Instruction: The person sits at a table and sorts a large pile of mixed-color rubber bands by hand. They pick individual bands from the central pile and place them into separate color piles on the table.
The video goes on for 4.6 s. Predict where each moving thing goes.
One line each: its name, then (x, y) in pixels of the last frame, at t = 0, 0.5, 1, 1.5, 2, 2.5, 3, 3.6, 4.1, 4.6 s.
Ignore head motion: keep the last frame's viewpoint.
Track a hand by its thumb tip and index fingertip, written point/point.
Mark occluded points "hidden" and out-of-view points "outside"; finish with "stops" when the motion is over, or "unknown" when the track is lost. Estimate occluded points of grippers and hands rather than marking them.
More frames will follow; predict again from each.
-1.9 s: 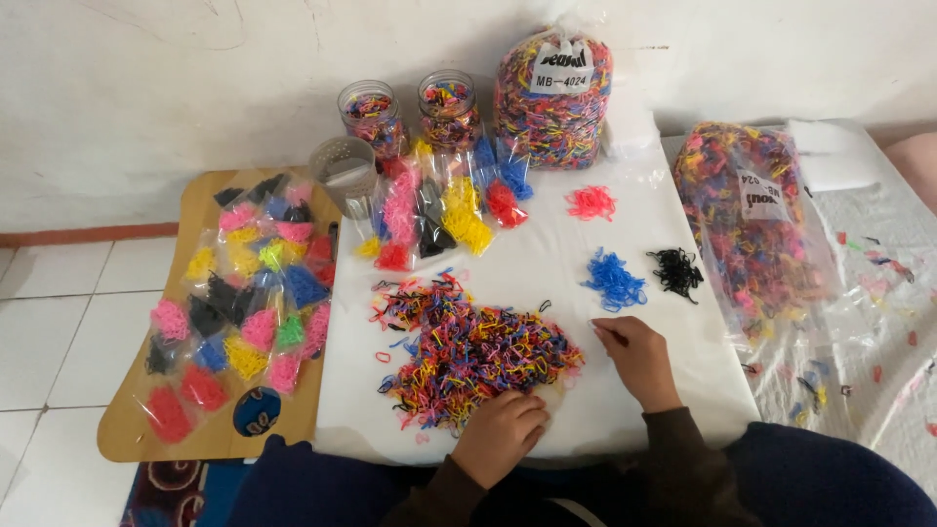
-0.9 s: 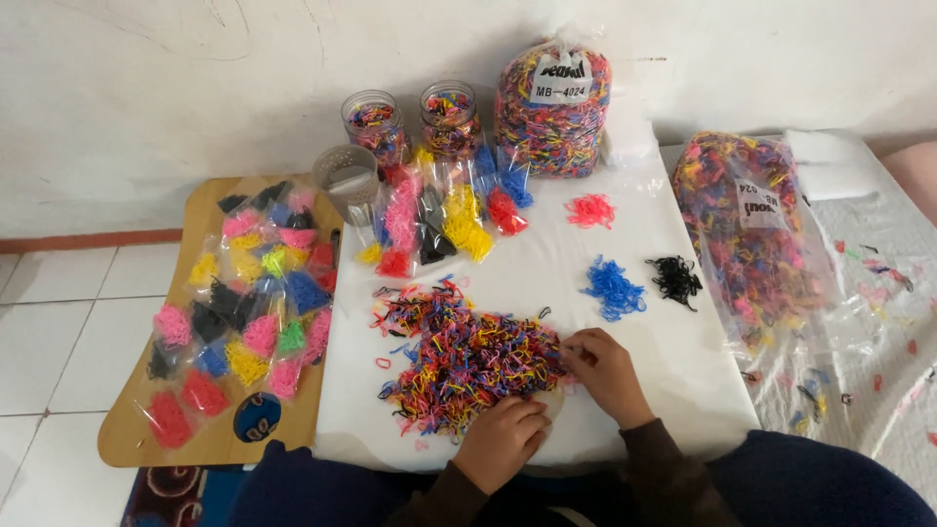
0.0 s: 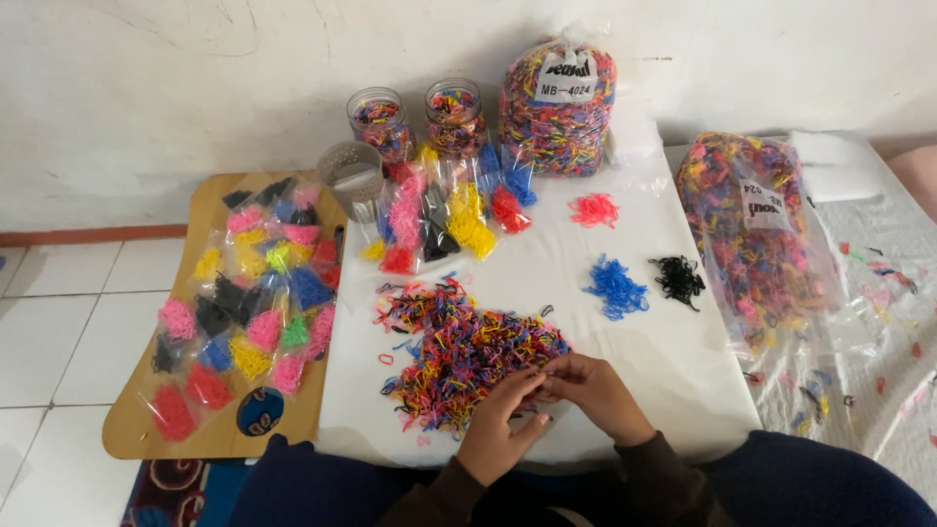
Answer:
left hand: (546, 414)/(547, 375) (530, 398)/(524, 364) (527, 399)/(531, 376) (536, 409)/(543, 390) stops
right hand: (542, 380)/(538, 380) (553, 369)/(540, 362) (559, 363)/(561, 340) (599, 349)/(595, 338) (576, 360)/(570, 353) (592, 351)/(592, 350) (653, 316)/(646, 306) (607, 344)/(601, 328) (614, 343)/(597, 321) (605, 357)/(601, 350)

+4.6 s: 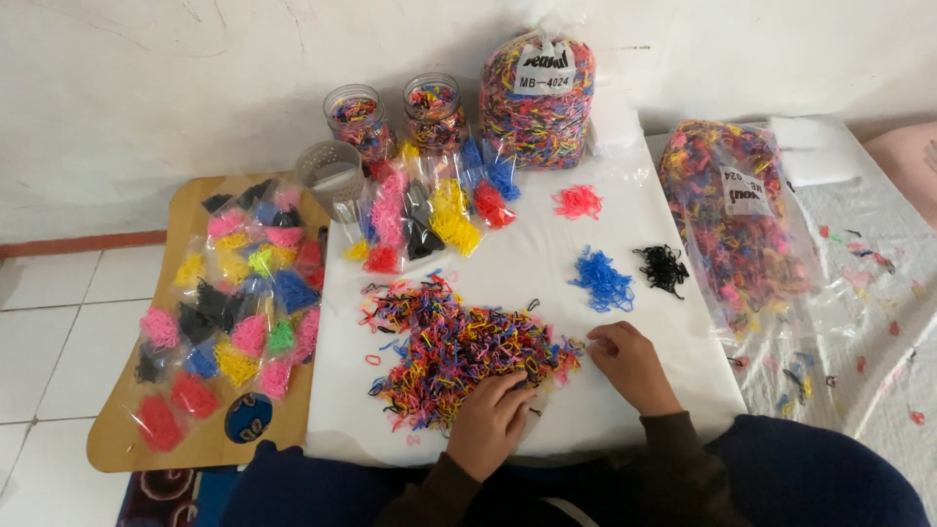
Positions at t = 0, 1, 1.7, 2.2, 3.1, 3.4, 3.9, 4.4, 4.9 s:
pink rubber band: hidden (579, 368) (600, 356) (597, 364) (597, 364) (594, 364) hidden hidden hidden
left hand: (526, 403)/(533, 390) (529, 405)/(538, 391) (530, 407)/(536, 396) (528, 407)/(536, 394) (528, 409)/(536, 394) (527, 408)/(536, 396) (528, 404)/(536, 396) (520, 389)/(515, 361) (503, 382)/(500, 354)
right hand: (593, 347)/(589, 341) (580, 373)/(578, 370) (601, 359)/(598, 361) (611, 361)/(611, 346) (623, 355)/(629, 347) (596, 363)/(593, 365) (561, 373)/(555, 366) (568, 364)/(567, 364) (545, 372)/(543, 371)

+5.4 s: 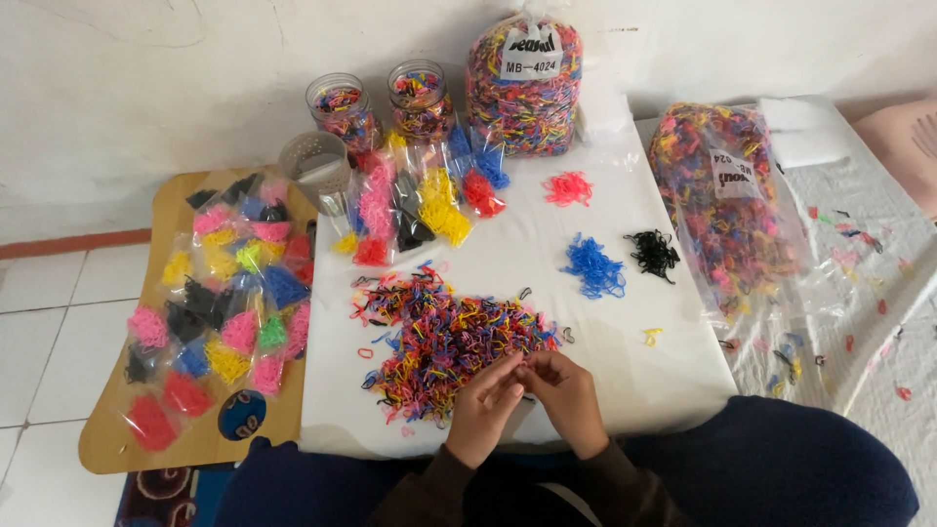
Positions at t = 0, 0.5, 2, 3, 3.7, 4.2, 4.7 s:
pile of mixed-color rubber bands: (451, 341) (451, 341) (451, 341) (454, 338) (463, 328) stops
left hand: (521, 388)/(520, 355) (496, 373)/(496, 345) (501, 376)/(505, 361) (492, 365)/(482, 330) (497, 355)/(476, 314) (485, 365)/(457, 331) (460, 396)/(400, 363)
right hand: (520, 372)/(517, 367) (585, 347)/(585, 347) (599, 349)/(596, 338) (534, 368)/(530, 351) (522, 372)/(522, 343) (519, 374)/(518, 351) (522, 376)/(520, 363)

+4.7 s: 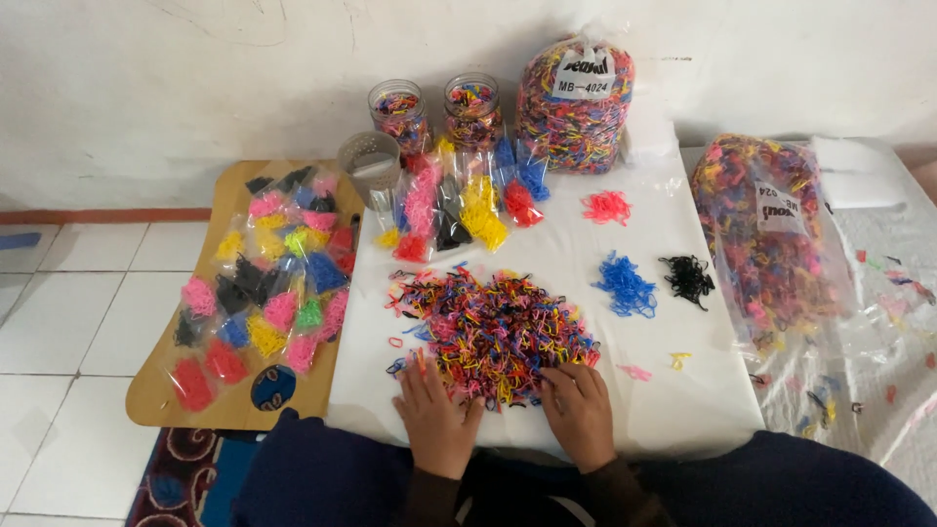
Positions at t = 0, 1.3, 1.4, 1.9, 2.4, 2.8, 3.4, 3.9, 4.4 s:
pile of mixed-color rubber bands: (495, 332) (510, 329) (510, 329) (509, 330) (512, 333) (512, 333) (521, 346) (533, 344) (522, 337)
left hand: (480, 397)/(427, 357) (540, 364)/(514, 316) (531, 370)/(504, 321) (513, 357)/(513, 337) (549, 348)/(546, 323) (550, 356)/(535, 312) (456, 307)/(440, 286) (519, 314)/(509, 296) (433, 240)/(415, 235)
right hand: (544, 383)/(544, 371) (564, 375)/(559, 357) (565, 374)/(560, 357) (550, 382)/(550, 370) (563, 377)/(564, 363) (568, 371)/(569, 356) stops

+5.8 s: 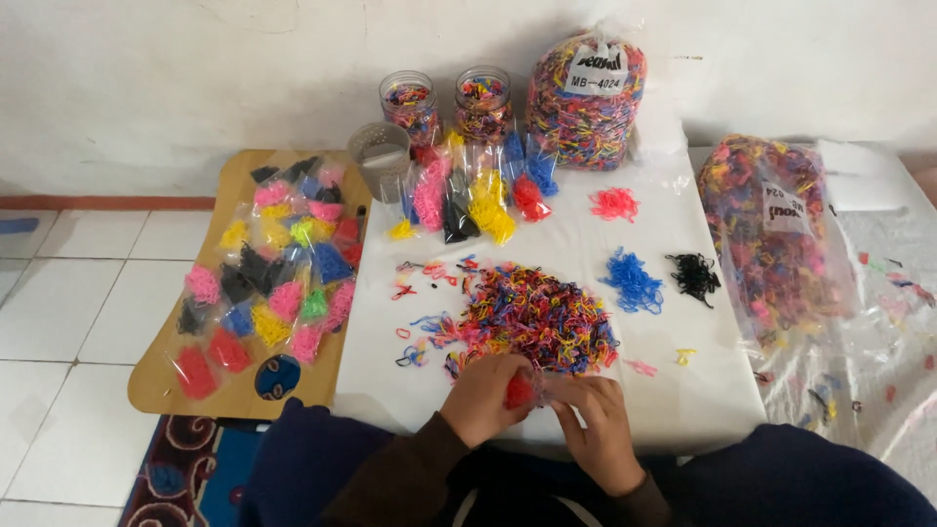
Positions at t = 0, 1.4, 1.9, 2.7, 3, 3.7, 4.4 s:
small clear bag of red rubber bands: (523, 391) (485, 347) (531, 350) (501, 338) (494, 339) (510, 343) (509, 339)
left hand: (536, 404)/(531, 373) (504, 358)/(486, 331) (543, 359)/(529, 334) (517, 346)/(498, 324) (513, 345)/(490, 323) (523, 354)/(503, 326) (524, 351)/(504, 324)
right hand: (554, 400)/(545, 387) (549, 302)/(547, 303) (595, 324)/(593, 332) (594, 312)/(585, 304) (555, 333)/(532, 318) (575, 312)/(569, 295) (570, 329)/(562, 327)

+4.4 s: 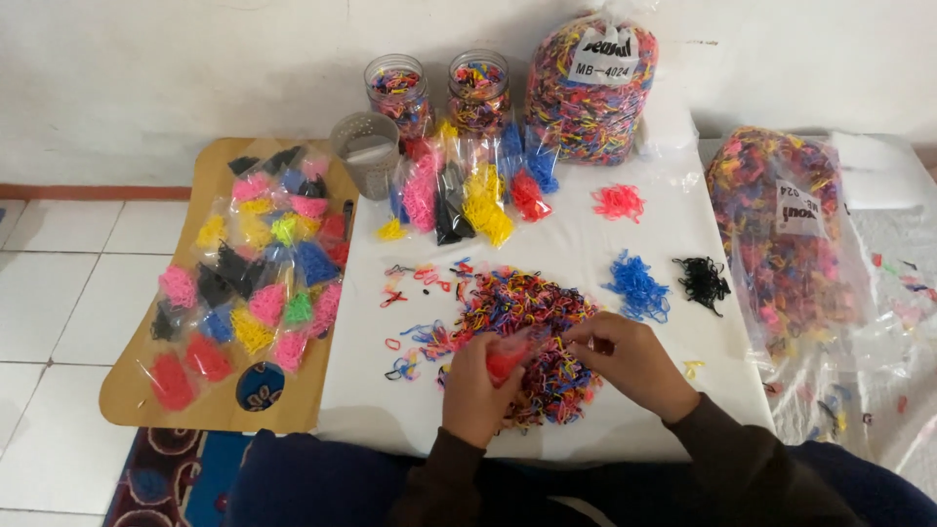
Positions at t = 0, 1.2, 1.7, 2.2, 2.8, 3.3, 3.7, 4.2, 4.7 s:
small clear bag of red rubber bands: (507, 359) (506, 362) (513, 363) (475, 348) (495, 352) (490, 353) (487, 348) (497, 350) (510, 360)
left hand: (522, 369)/(501, 339) (518, 369)/(496, 340) (522, 373)/(504, 343) (491, 356)/(466, 332) (508, 359)/(485, 334) (507, 361)/(484, 340) (501, 354)/(477, 335) (507, 360)/(486, 336) (520, 371)/(497, 340)
right hand: (573, 347)/(565, 344) (578, 344)/(570, 340) (568, 358)/(561, 341) (541, 355)/(526, 342) (560, 320)/(556, 325) (569, 318)/(562, 315) (531, 337)/(530, 314) (562, 315)/(551, 308) (580, 326)/(564, 319)

